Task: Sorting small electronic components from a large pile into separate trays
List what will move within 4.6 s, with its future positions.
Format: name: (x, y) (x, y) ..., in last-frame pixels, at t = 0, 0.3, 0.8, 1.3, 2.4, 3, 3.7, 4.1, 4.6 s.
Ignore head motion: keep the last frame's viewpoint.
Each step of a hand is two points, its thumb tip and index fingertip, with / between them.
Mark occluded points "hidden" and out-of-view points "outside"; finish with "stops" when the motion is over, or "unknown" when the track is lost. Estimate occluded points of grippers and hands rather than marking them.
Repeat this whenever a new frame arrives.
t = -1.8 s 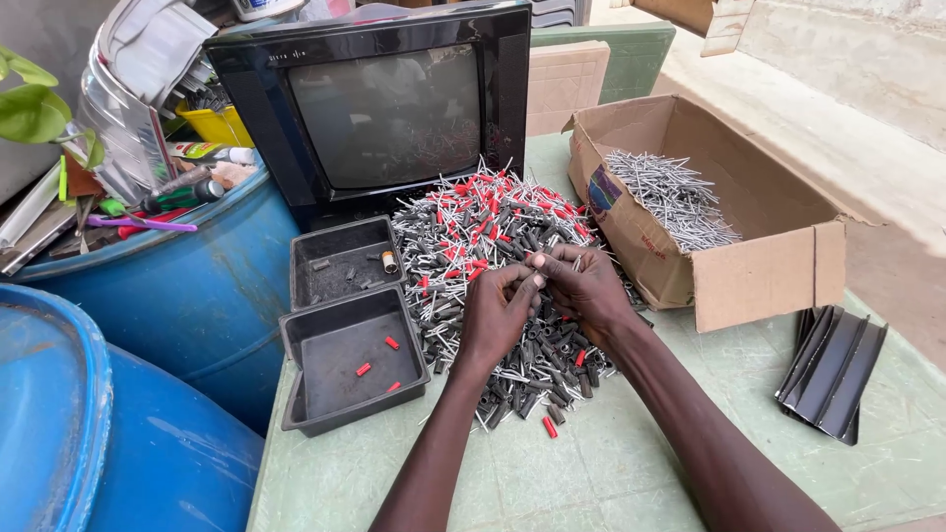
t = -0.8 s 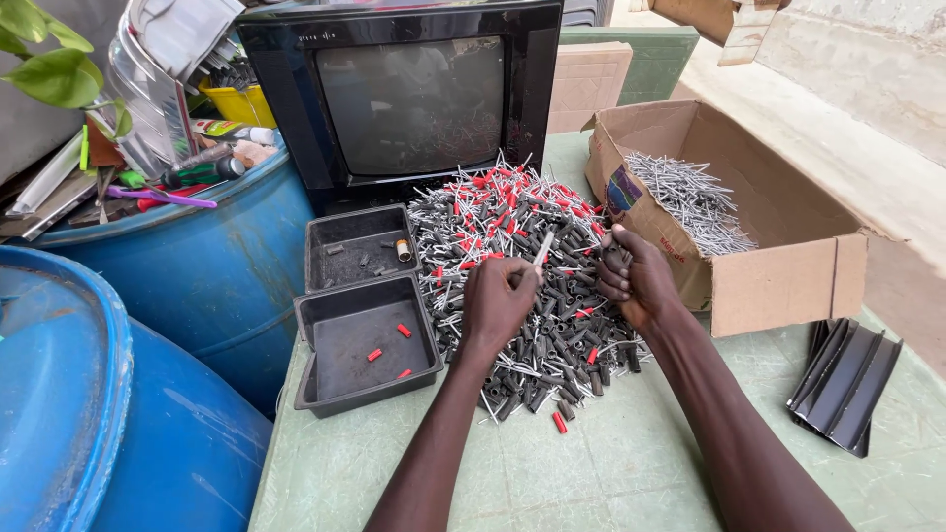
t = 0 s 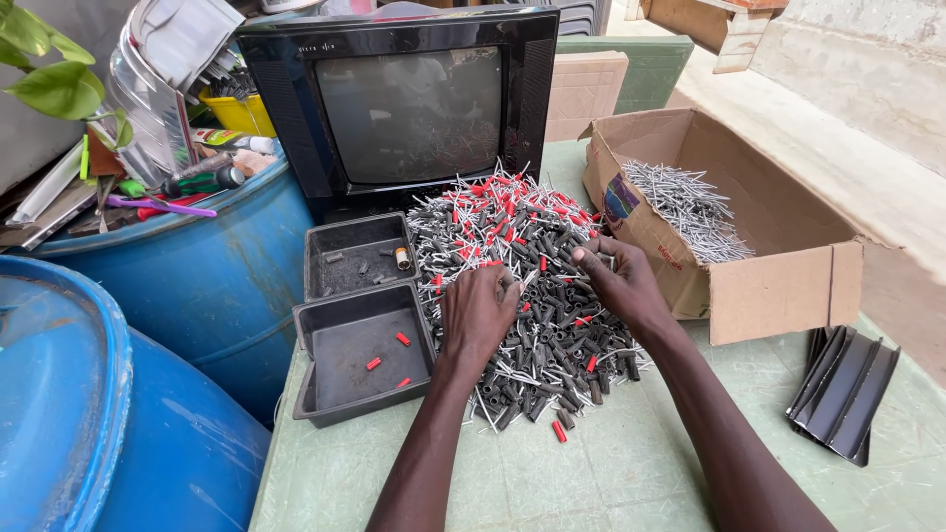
red plastic sleeve: hidden hidden hidden (471, 273) (513, 261) (513, 238) (491, 267) (497, 270) (457, 304)
left hand: (517, 288)/(512, 294) (537, 310)/(533, 293) (490, 269)/(505, 267) (446, 267)/(463, 253) (509, 269)/(520, 271) (503, 246)/(522, 246) (464, 234)/(473, 225) (501, 244)/(503, 239) (433, 226)/(438, 225)
right hand: (573, 248)/(573, 263) (550, 246)/(549, 264) (476, 177)/(460, 190) (491, 278)/(489, 273) (532, 238)/(525, 255) (511, 252)/(508, 262) (504, 278)/(494, 276) (496, 260)/(493, 276) (509, 288)/(513, 302)

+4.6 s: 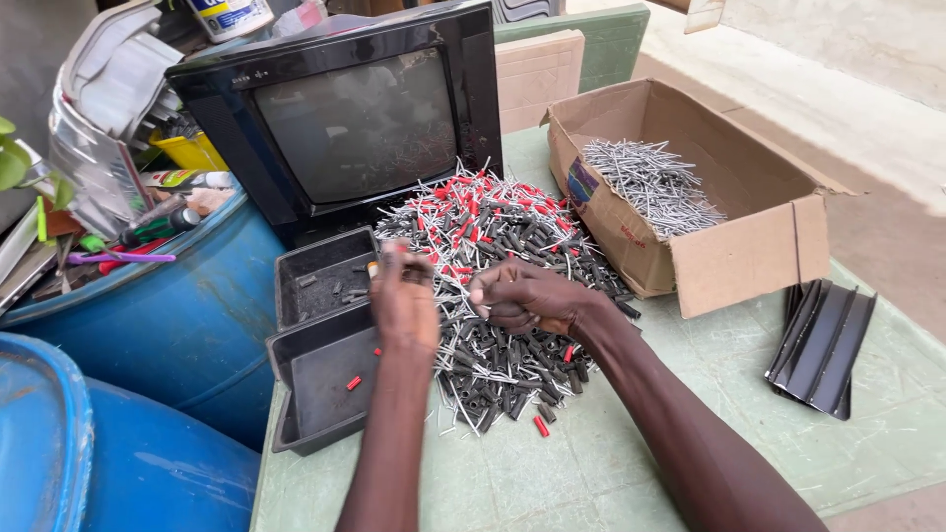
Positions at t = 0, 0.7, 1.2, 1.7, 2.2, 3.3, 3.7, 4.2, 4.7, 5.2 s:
red plastic sleeve: (429, 319) (385, 368) stops
red plastic sleeve: hidden hidden (514, 262) (489, 261) (496, 248) (479, 263) (466, 273) (455, 282) (446, 273) (397, 354)
bunch of silver wires: hidden hidden hidden hidden hidden hidden hidden (446, 273) (402, 248) (463, 262)
left hand: (394, 245)/(400, 242) (359, 302)/(364, 285) (497, 317)/(489, 323) (480, 279)/(481, 280) (496, 273)/(498, 274) (468, 252)/(474, 251) (463, 256)/(468, 251) (445, 255)/(447, 255) (387, 229)/(400, 235) (443, 248)/(447, 249)
right hand: (473, 298)/(478, 312) (499, 266)/(496, 277) (513, 255)/(500, 257) (490, 251)/(497, 271) (492, 244)/(498, 256) (481, 260)/(476, 269) (461, 268)/(452, 281) (449, 277)/(453, 301) (441, 287)/(445, 303) (481, 244)/(455, 269)

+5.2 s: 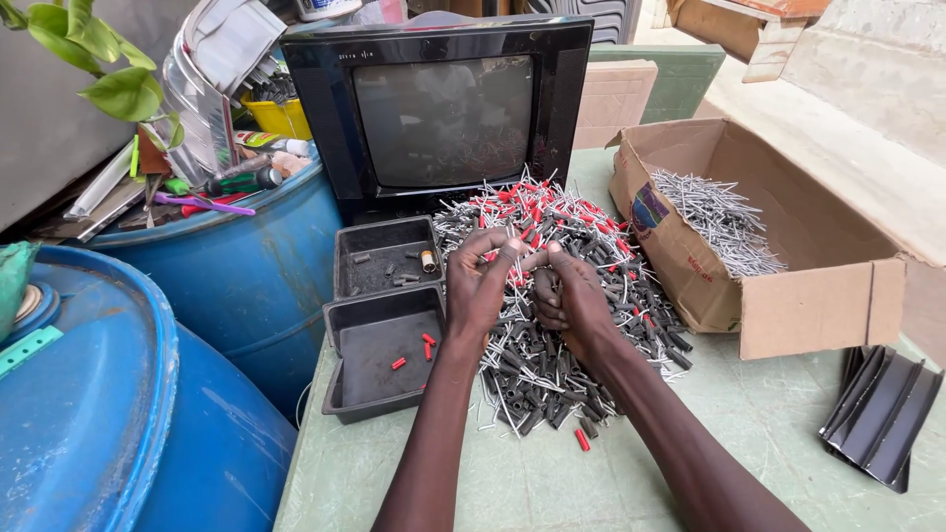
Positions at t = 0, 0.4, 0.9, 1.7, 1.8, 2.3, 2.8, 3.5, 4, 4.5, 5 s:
red plastic sleeve: (447, 338) (399, 392) stops
red plastic sleeve: (562, 320) (562, 320) (562, 320) (562, 320) (564, 317) (575, 306) (588, 293) (551, 290) (536, 276) hidden hidden
bunch of silver wires: (529, 259) (545, 290) (776, 175) hidden hidden hidden hidden hidden hidden hidden hidden
bunch of silver wires: hidden hidden hidden hidden hidden (511, 279) (528, 283) (515, 272) (450, 257) (525, 284) (543, 296)
left hand: (513, 242)/(516, 243) (547, 264)/(557, 254) (503, 271)/(512, 268) (537, 301)/(542, 311) (535, 299)/(543, 305) (526, 279)/(532, 276) (526, 278)/(533, 270) (542, 269)/(547, 277) (472, 242)/(483, 252) (533, 266)/(536, 277) (551, 268)/(565, 284)
right hand: (550, 244)/(519, 264) (544, 249)/(536, 282) (818, 124)/(773, 173) (563, 301)/(567, 311) (558, 306)/(564, 312) (549, 301)/(548, 301) (581, 254)/(576, 252) (565, 260)/(543, 286) (533, 286)/(523, 288) (569, 260)/(564, 274) (586, 253)/(579, 268)

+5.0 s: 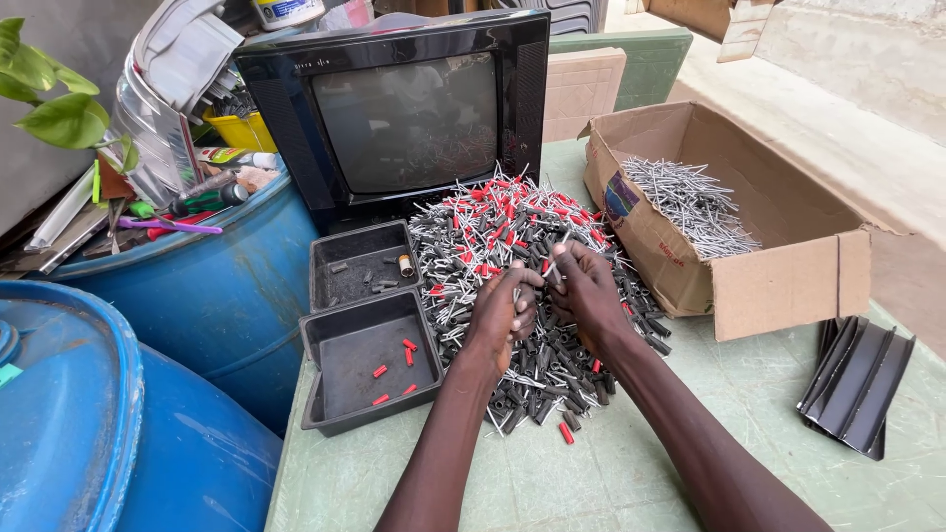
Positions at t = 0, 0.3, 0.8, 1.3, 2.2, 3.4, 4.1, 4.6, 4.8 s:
bunch of silver wires: (517, 294) (507, 298) (503, 294) (556, 261) hidden hidden hidden hidden hidden
bunch of silver wires: hidden hidden hidden hidden hidden hidden hidden (543, 248) (532, 265)
left hand: (523, 266)/(538, 280) (495, 274)/(501, 263) (500, 255)/(524, 246) (492, 250)/(522, 244) (567, 294)/(569, 280) (452, 286)/(459, 284) (494, 270)/(499, 260) (461, 263)/(467, 257) (464, 264)/(473, 266)
right hand: (556, 248)/(550, 263) (539, 256)/(532, 267) (500, 297)/(504, 305) (559, 240)/(558, 249) (390, 303)/(408, 307) (482, 312)/(487, 291) (512, 282)/(507, 283) (537, 247)/(530, 257) (515, 269)/(526, 279)

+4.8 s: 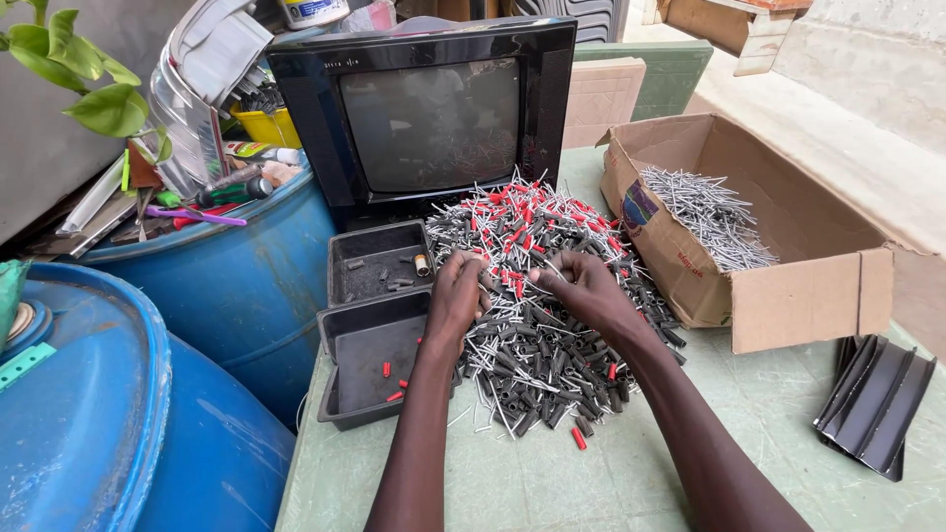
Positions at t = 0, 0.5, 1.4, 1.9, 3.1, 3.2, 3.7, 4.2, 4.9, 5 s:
bunch of silver wires: (550, 267) (557, 275) (568, 258) (566, 266) (566, 288) (558, 288) (552, 266) (539, 275) (575, 281) (572, 281)
left hand: (481, 264)/(490, 267) (507, 274)/(521, 281) (503, 318)/(510, 312) (504, 316)/(506, 322) (489, 303)/(488, 287) (491, 300)/(492, 282) (484, 292)/(490, 295) (503, 272)/(514, 268) (471, 312)/(476, 301) (471, 313)/(479, 303)
right hand: (533, 271)/(543, 281) (543, 308)/(545, 312) (556, 259)/(557, 275) (553, 260)/(547, 266) (554, 249)/(552, 275) (546, 257)/(536, 270) (540, 269)/(532, 267) (506, 281)/(501, 258) (568, 254)/(554, 259) (566, 248)/(550, 254)

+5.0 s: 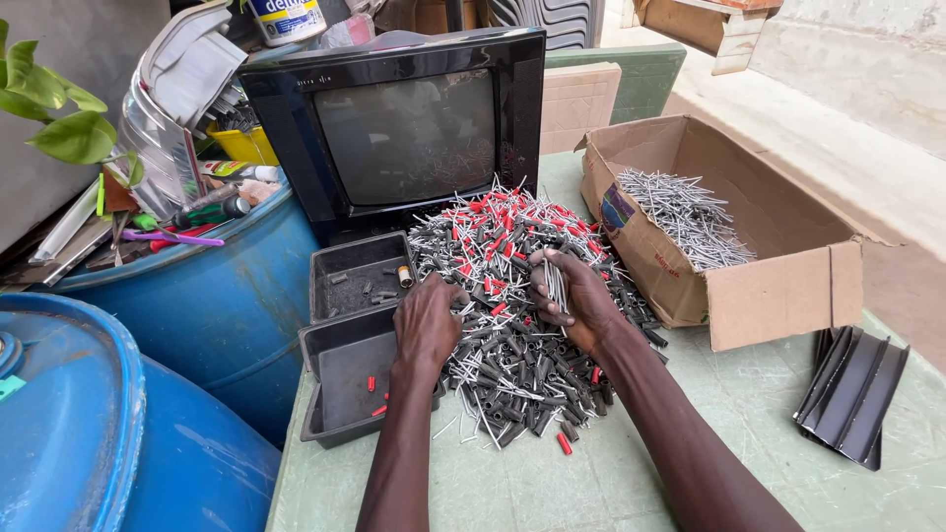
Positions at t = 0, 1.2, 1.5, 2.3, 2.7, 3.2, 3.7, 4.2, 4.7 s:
bunch of silver wires: (554, 284) (511, 273) (514, 275) (494, 282) (485, 271) (443, 262) (313, 271) (450, 243) hidden
left hand: (457, 319)/(464, 309) (512, 274)/(510, 262) (512, 273)/(513, 269) (487, 271)/(494, 265) (479, 258)/(492, 256) (418, 240)/(433, 239) (298, 265)/(312, 253) (456, 248)/(465, 247) (507, 271)/(506, 245)
right hand: (547, 251)/(532, 258) (510, 289)/(504, 294) (517, 291)/(512, 309) (504, 303)/(510, 323) (490, 295)/(490, 309) (482, 334)/(480, 343) (382, 217)/(389, 206) (459, 263)/(454, 281) (691, 180)/(707, 149)

